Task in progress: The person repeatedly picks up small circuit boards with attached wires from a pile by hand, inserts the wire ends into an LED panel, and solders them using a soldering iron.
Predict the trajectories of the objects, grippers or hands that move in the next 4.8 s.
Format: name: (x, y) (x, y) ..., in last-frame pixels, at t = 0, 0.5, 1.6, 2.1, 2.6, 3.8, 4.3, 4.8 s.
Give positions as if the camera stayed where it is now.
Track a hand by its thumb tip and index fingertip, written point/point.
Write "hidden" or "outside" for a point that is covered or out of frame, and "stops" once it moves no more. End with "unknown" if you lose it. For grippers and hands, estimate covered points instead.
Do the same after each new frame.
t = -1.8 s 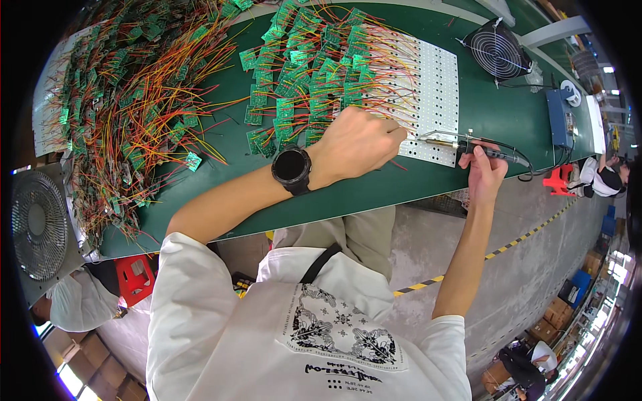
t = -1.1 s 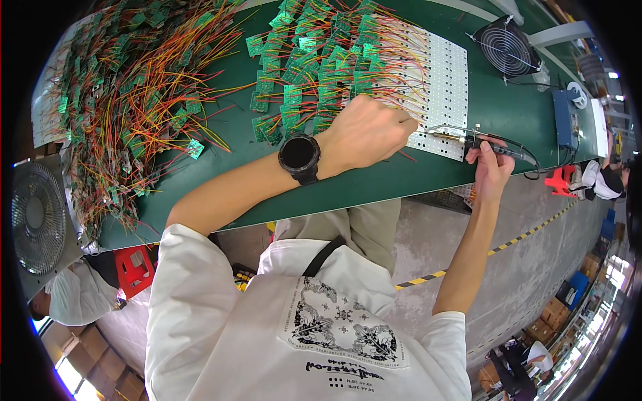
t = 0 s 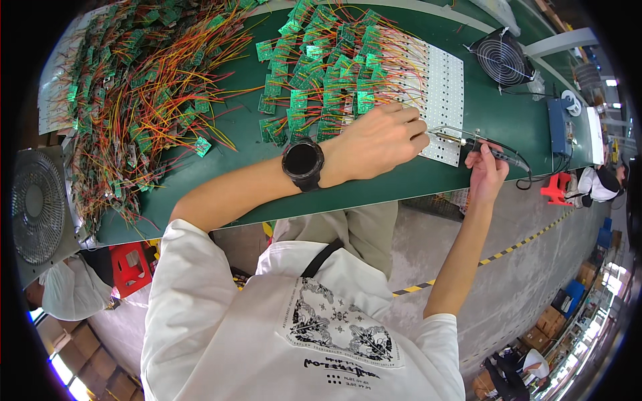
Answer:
small green circuit board with wires: (202, 146) (202, 146) (202, 146) (202, 146) (202, 146) (201, 143) (237, 184) (354, 175)
left hand: (406, 150)/(415, 141) (403, 143)/(405, 136) (403, 142)/(405, 134) (403, 142)/(404, 134) (418, 166)/(421, 156) (193, 142)/(188, 141) (229, 167)/(229, 159) (363, 152)/(371, 145)

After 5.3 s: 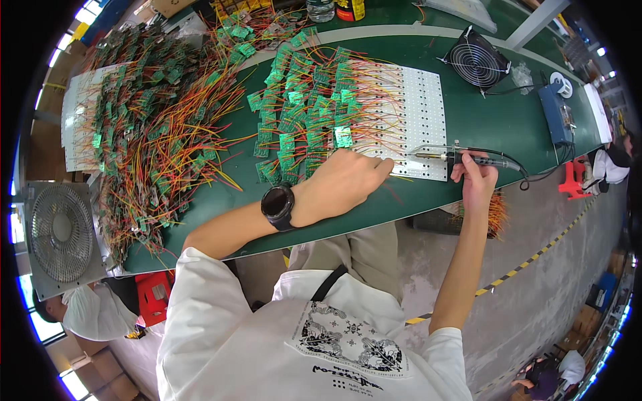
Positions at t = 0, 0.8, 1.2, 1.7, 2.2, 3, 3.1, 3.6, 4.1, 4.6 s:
left hand: (379, 179)/(377, 171) (384, 172)/(387, 168) (386, 171)/(388, 166) (386, 171)/(387, 167) (387, 170)/(387, 167) (395, 190)/(387, 182) (396, 188)/(389, 180) (396, 172)/(391, 163) stops

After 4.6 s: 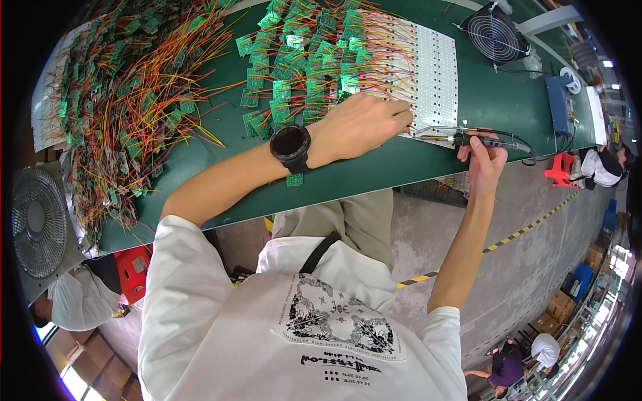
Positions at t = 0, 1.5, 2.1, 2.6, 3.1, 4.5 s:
soldering iron with solder feeder: (471, 140) (474, 131) (474, 131) (475, 130) (474, 132) (497, 126)
left hand: (404, 131)/(399, 121) (191, 137)/(185, 129) (193, 109)/(179, 103) (194, 135)/(189, 131) (190, 138)/(190, 128) (433, 7)/(429, 5)
right hand: (475, 138)/(473, 130) (480, 130)/(476, 121) (480, 129)/(475, 123) (481, 129)/(476, 122) (483, 130)/(477, 123) (507, 125)/(501, 120)

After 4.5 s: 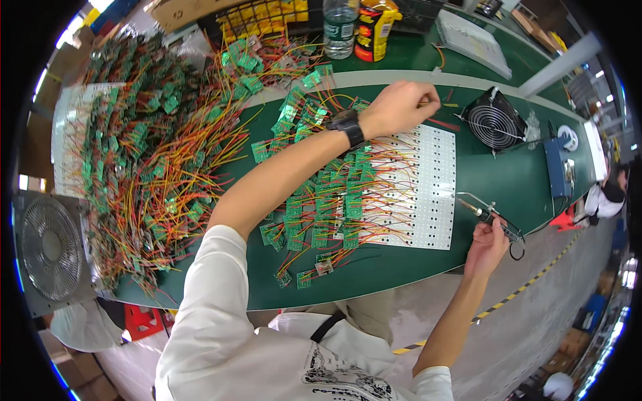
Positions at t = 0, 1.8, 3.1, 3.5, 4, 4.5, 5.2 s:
soldering iron with solder feeder: (492, 219) (488, 147) (495, 155) (501, 155) (502, 156) (499, 156) (493, 159)
left hand: (436, 105)/(433, 102) (423, 122)/(422, 121) (428, 126)/(423, 121) (426, 130)/(420, 127) (438, 163)/(428, 148) (436, 168)/(426, 157) (424, 148)/(428, 146)
right hand: (501, 218)/(496, 211) (488, 146)/(485, 144) (501, 155)/(498, 153) (508, 157)/(504, 155) (511, 158)/(506, 155) (506, 156)/(502, 154) (497, 158)/(494, 154)

